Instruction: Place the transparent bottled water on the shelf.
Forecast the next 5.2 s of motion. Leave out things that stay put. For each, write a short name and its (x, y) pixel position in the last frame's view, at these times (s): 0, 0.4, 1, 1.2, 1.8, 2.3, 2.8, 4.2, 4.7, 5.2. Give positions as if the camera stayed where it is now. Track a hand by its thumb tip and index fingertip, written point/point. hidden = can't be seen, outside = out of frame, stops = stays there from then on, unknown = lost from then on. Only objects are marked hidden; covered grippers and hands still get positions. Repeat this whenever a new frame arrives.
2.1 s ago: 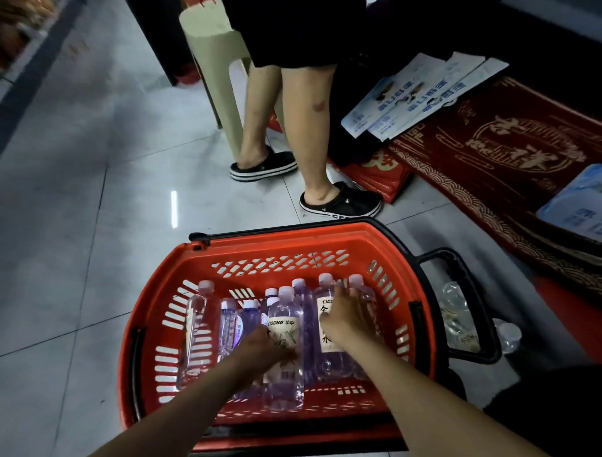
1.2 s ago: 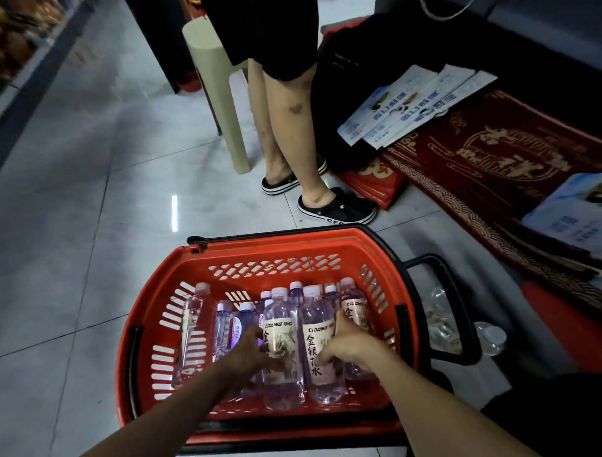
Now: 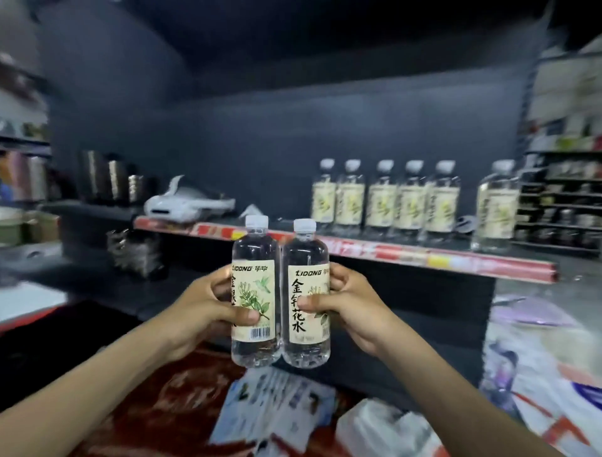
clear water bottle with cream label: (256, 292) (405, 226) (478, 203) (481, 207) (480, 208) (479, 208) (477, 207) hidden hidden hidden
clear water bottle with cream label: (306, 294) (452, 235) (531, 212) (528, 214) (518, 210) (517, 210) (514, 209) hidden hidden hidden
left hand: (259, 331)/(263, 280) (408, 253)/(393, 207) (487, 223)/(463, 186) (486, 227)/(466, 191) (498, 226)/(462, 196) (486, 239)/(461, 204) (475, 239)/(459, 206) outside outside outside
right hand: (301, 311)/(303, 276) (440, 243)/(452, 220) (519, 220)/(528, 205) (520, 222)/(526, 209) (508, 213)/(522, 204) (502, 242)/(530, 213) (500, 242)/(529, 215) outside outside outside

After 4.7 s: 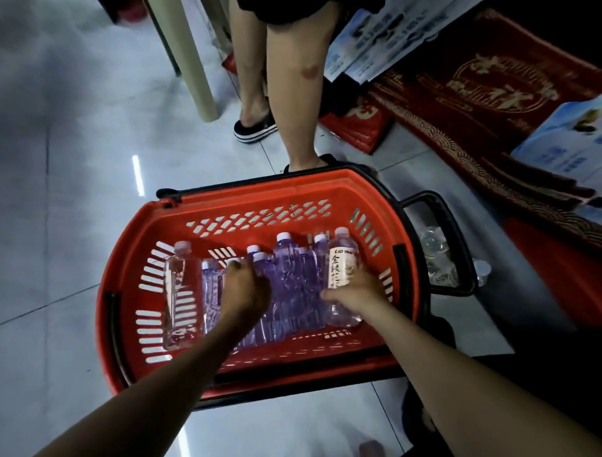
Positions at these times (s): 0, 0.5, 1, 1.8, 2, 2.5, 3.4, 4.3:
clear water bottle with cream label: (182, 295) (206, 307) (265, 298) hidden hidden hidden hidden hidden
clear water bottle with cream label: (343, 277) (326, 284) (312, 282) outside hidden hidden hidden hidden
left hand: (258, 277)/(252, 262) (218, 291)/(210, 298) (286, 296)/(278, 282) unknown
right hand: (321, 300)/(342, 279) (310, 316)/(328, 288) (302, 318)/(312, 285) outside unknown

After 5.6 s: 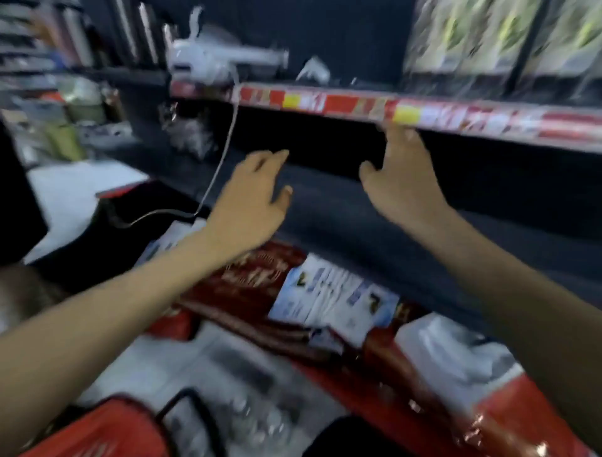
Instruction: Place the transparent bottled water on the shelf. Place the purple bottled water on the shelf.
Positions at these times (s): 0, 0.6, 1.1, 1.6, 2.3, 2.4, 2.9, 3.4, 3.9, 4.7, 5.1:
purple Ganten water bottle: hidden outside outside outside outside outside outside outside (299, 339) (572, 295) (568, 296)
purple Ganten water bottle: hidden outside outside outside outside outside outside outside (342, 334) outside outside
left hand: (287, 187)/(279, 154) outside outside outside outside outside outside outside (301, 370)/(303, 314) (553, 318)/(557, 284) (548, 315)/(552, 283)
right hand: (368, 163)/(381, 121) (109, 442)/(113, 411) outside outside outside outside outside outside (331, 365)/(335, 316) (578, 324)/outside (569, 335)/outside

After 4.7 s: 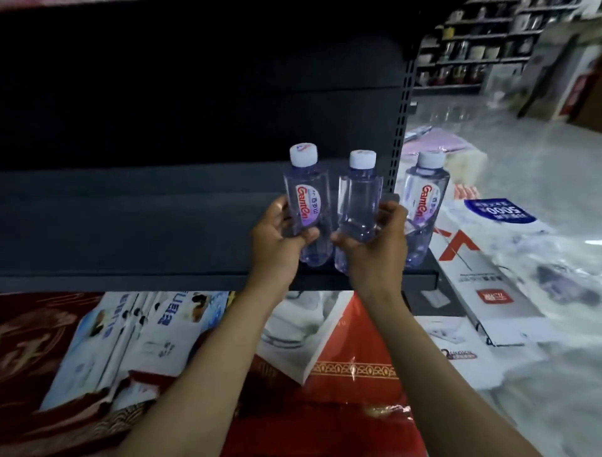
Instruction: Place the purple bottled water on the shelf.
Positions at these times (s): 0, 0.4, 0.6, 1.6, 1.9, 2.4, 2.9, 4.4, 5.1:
purple Ganten water bottle: (309, 205) (315, 209) (315, 210) (325, 207) (333, 207) stops
purple Ganten water bottle: (357, 212) (354, 210) (354, 212) (371, 210) stops
left hand: (312, 239)/(301, 200) (315, 237)/(305, 203) (317, 253)/(307, 215) (327, 252)/(318, 217) (333, 253)/(323, 218) (248, 278)/(228, 231) unknown
right hand: (330, 233)/(370, 204) (336, 247)/(369, 206) (340, 261)/(360, 228) (411, 253)/(440, 230) (409, 255)/(418, 238) (327, 272)/(345, 231) outside unknown

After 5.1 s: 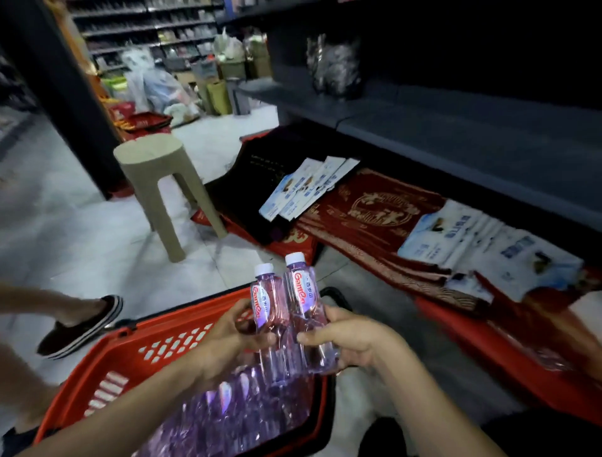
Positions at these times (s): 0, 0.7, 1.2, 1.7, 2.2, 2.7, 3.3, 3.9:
purple Ganten water bottle: (273, 325) outside outside outside outside outside outside hidden
purple Ganten water bottle: (309, 314) outside outside outside outside outside outside hidden
left hand: (279, 347)/(271, 304) outside outside outside outside outside outside outside
right hand: (298, 345)/(291, 321) outside outside outside outside outside outside outside

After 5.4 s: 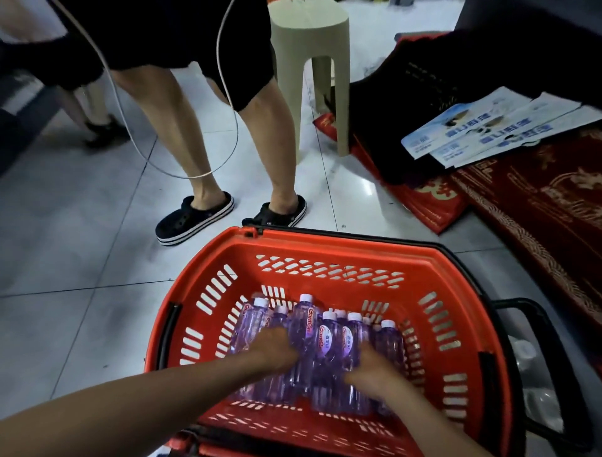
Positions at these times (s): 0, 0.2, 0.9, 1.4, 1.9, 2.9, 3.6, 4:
purple Ganten water bottle: (303, 339) (304, 338) (312, 346) (330, 353) (359, 307) hidden hidden hidden
purple Ganten water bottle: (354, 363) (353, 362) (363, 375) (383, 364) (416, 317) hidden hidden hidden
left hand: (296, 350)/(290, 355) (309, 356)/(299, 360) (319, 348)/(308, 348) (338, 365)/(327, 369) (363, 344)/(362, 321) unknown
right hand: (338, 378)/(347, 354) (329, 391)/(353, 357) (355, 402)/(348, 393) (368, 379)/(360, 373) (418, 340)/(397, 318) unknown

